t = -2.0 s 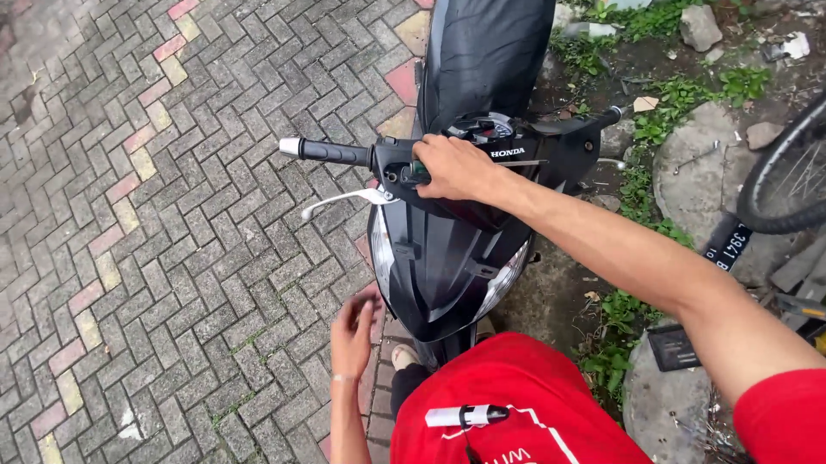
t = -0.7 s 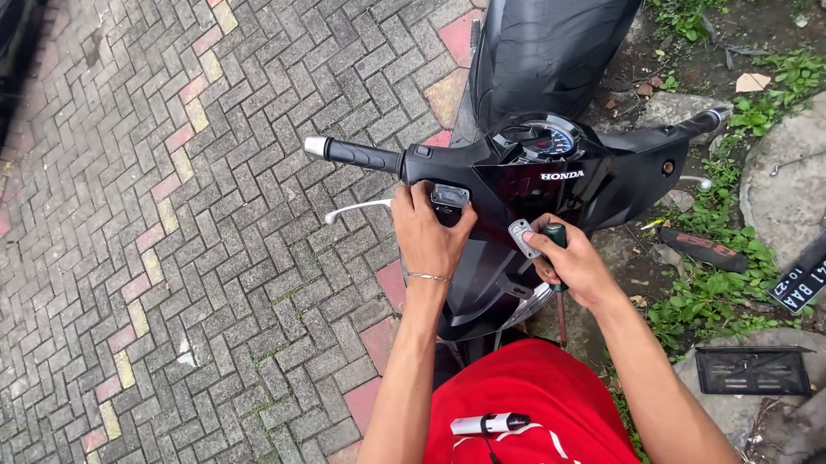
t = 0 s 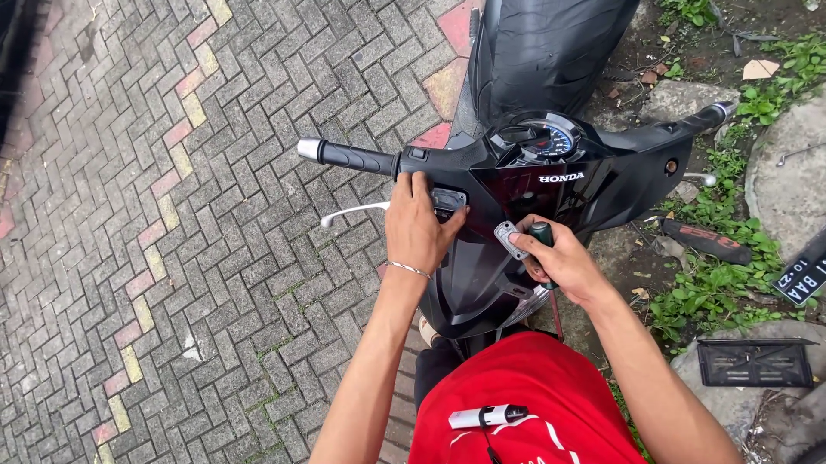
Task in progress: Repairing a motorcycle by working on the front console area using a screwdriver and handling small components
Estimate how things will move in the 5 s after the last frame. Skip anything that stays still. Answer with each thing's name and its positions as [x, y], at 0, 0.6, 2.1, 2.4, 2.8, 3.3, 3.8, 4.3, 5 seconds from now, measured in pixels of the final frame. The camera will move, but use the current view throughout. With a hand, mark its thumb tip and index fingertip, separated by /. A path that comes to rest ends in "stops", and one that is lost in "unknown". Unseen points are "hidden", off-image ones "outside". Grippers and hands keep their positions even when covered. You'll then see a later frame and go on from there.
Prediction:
green-handled screwdriver: [547, 273] [551, 273] [571, 280] [562, 285] [565, 289] [550, 246] [543, 234] [543, 218] [545, 219]
metal reservoir cap: [511, 240] [512, 240] [544, 219] [536, 221] [548, 222] [545, 191] [549, 195] [557, 215] [566, 221]
translucent white plastic plate: [448, 200] [447, 201] [364, 267] [397, 297] [412, 293] [425, 288] [419, 262] [379, 224] [401, 222]
left hand: [465, 215]/[428, 186] [462, 213]/[428, 189] [355, 274]/[369, 253] [386, 307]/[400, 290] [398, 303]/[416, 291] [412, 296]/[429, 282] [413, 270]/[425, 257] [373, 235]/[389, 217] [391, 226]/[411, 218]
right hand: [514, 235]/[512, 240] [515, 236]/[513, 241] [554, 219]/[550, 219] [552, 227]/[519, 217] [562, 228]/[531, 220] [562, 196]/[526, 193] [563, 198]/[534, 199] [574, 217]/[541, 216] [578, 221]/[550, 223]

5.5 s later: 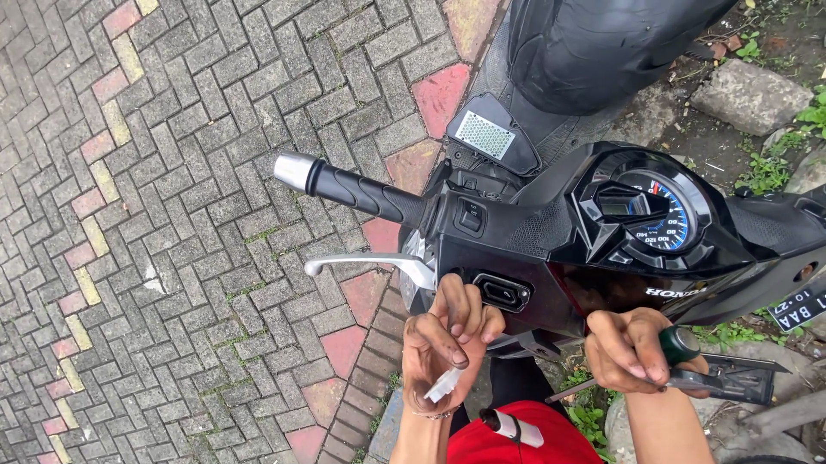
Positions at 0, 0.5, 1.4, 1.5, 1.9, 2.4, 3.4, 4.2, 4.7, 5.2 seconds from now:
green-handled screwdriver: [645, 357] [640, 356] [639, 358] [637, 358] [635, 359] [634, 358] [652, 358] [657, 364] [668, 353] [646, 346]
metal reservoir cap: [697, 383] [686, 380] [670, 374] [665, 376] [655, 373] [642, 367] [661, 375] [692, 374] [686, 369] [615, 360]
translucent white plastic plate: [443, 384] [437, 373] [382, 376] [366, 407] [382, 395] [413, 395] [414, 401] [433, 387] [479, 405] [486, 386]
left hand: [425, 393]/[453, 366] [424, 385]/[445, 353] [378, 384]/[380, 380] [363, 407]/[365, 403] [381, 403]/[382, 399] [414, 402]/[412, 398] [416, 407]/[412, 408] [439, 395]/[434, 383] [483, 439]/[477, 378] [491, 418]/[482, 359]
right hand: [701, 370]/[657, 380] [692, 366]/[653, 378] [687, 388]/[646, 369] [684, 388]/[643, 370] [677, 384]/[634, 366] [667, 380]/[624, 352] [685, 388]/[640, 359] [712, 388]/[672, 365] [704, 383]/[667, 361] [649, 378]/[594, 343]

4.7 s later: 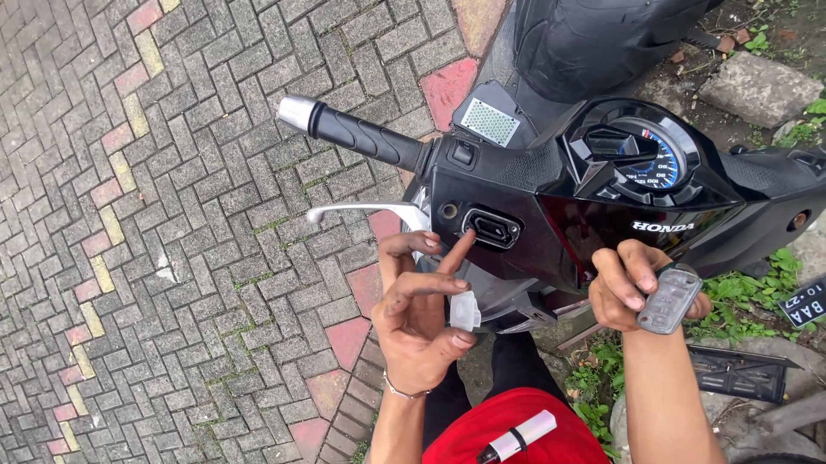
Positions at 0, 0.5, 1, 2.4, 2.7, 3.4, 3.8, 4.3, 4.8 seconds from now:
green-handled screwdriver: [652, 286] [630, 280] [597, 284] [600, 285] [600, 286] [601, 284] [603, 284] [615, 357] outside
metal reservoir cap: [669, 300] [601, 296] [549, 293] [558, 300] [557, 301] [558, 301] [557, 301] [569, 346] outside
translucent white plastic plate: [463, 311] [469, 288] [481, 278] [466, 267] [468, 280] [469, 280] [476, 271] [481, 303] [505, 459]
left hand: [464, 336]/[463, 291] [471, 309]/[467, 270] [489, 296]/[480, 257] [471, 282]/[467, 254] [474, 293]/[472, 265] [478, 292]/[471, 264] [486, 286]/[473, 255] [470, 304]/[485, 300] outside/[507, 460]
right hand: [686, 313]/[651, 293] [631, 308]/[582, 283] [572, 298]/[520, 243] [588, 302]/[520, 243] [588, 303]/[519, 244] [589, 305]/[518, 248] [587, 307]/[519, 251] [588, 370]/[543, 321] outside

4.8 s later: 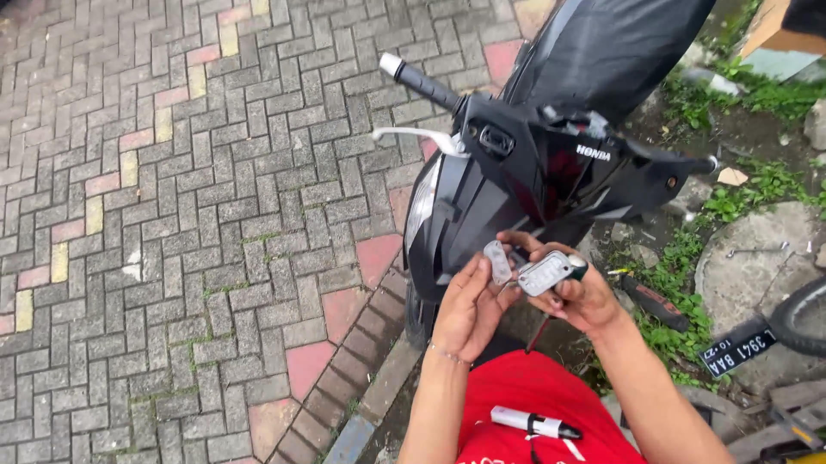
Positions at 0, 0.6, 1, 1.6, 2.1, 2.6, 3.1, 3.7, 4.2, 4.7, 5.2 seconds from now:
green-handled screwdriver: [555, 303] [586, 296] [611, 193] [604, 156] [603, 154] [599, 156] stops
metal reservoir cap: [545, 273] [570, 281] [602, 160] [592, 128] [595, 129] [593, 135] [592, 141] stops
translucent white plastic plate: [497, 262] [540, 265] [576, 154] [566, 126] [567, 129] [564, 134] [565, 140] stops
black rubber diaphragm: [496, 139] [496, 139] [496, 139] [496, 139] [496, 139] [496, 139] [498, 139] [498, 139] [496, 144] [504, 143] [492, 160]
left hand: [487, 267]/[498, 263] [526, 259]/[535, 266] [505, 179]/[499, 176] [485, 145]/[479, 137] [475, 142]/[473, 149] [477, 145]/[476, 146] [493, 145]/[487, 134] [489, 140]/[485, 133] [481, 141]/[482, 142] [487, 143]/[495, 141] [489, 149]/[499, 146]
right hand: [564, 292]/[529, 260] [592, 286]/[548, 255] [627, 160]/[579, 156] [612, 124]/[570, 125] [615, 123]/[571, 128] [615, 130]/[571, 135] [611, 135]/[568, 139] [613, 134]/[567, 144] [615, 133]/[569, 144] [617, 133]/[571, 147] [616, 138]/[572, 150]

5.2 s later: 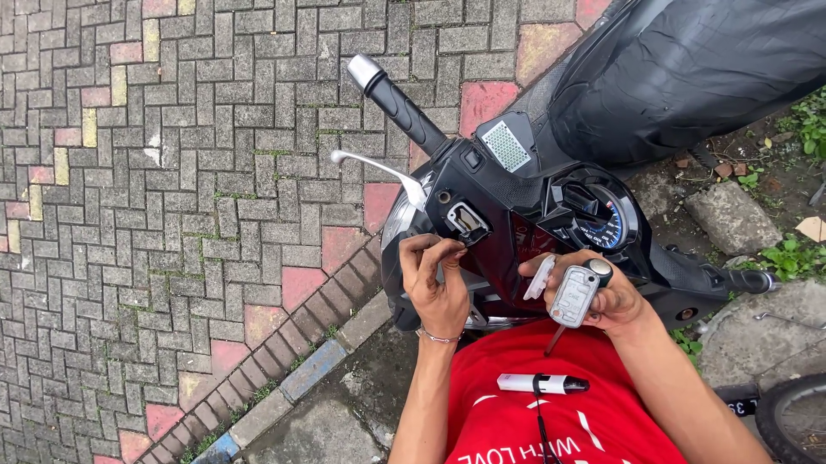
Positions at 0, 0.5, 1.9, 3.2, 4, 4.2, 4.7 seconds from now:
green-handled screwdriver: [570, 316] [572, 314] [566, 323] [564, 324] [599, 294] stops
metal reservoir cap: [574, 296] [576, 298] [578, 294] [576, 296] [591, 325] stops
translucent white plastic plate: [539, 277] [540, 279] [543, 276] [541, 279] [553, 307] stops
black rubber diaphragm: [448, 255] [438, 260] [189, 360] [352, 324] [450, 273] stops
left hand: [449, 241]/[461, 243] [451, 246]/[455, 253] [183, 356]/[183, 351] [355, 325]/[343, 307] [432, 269]/[427, 273] stops
right hand: [603, 305]/[549, 283] [604, 306]/[547, 284] [600, 302]/[554, 278] [599, 307]/[552, 285] [617, 326]/[565, 322] stops

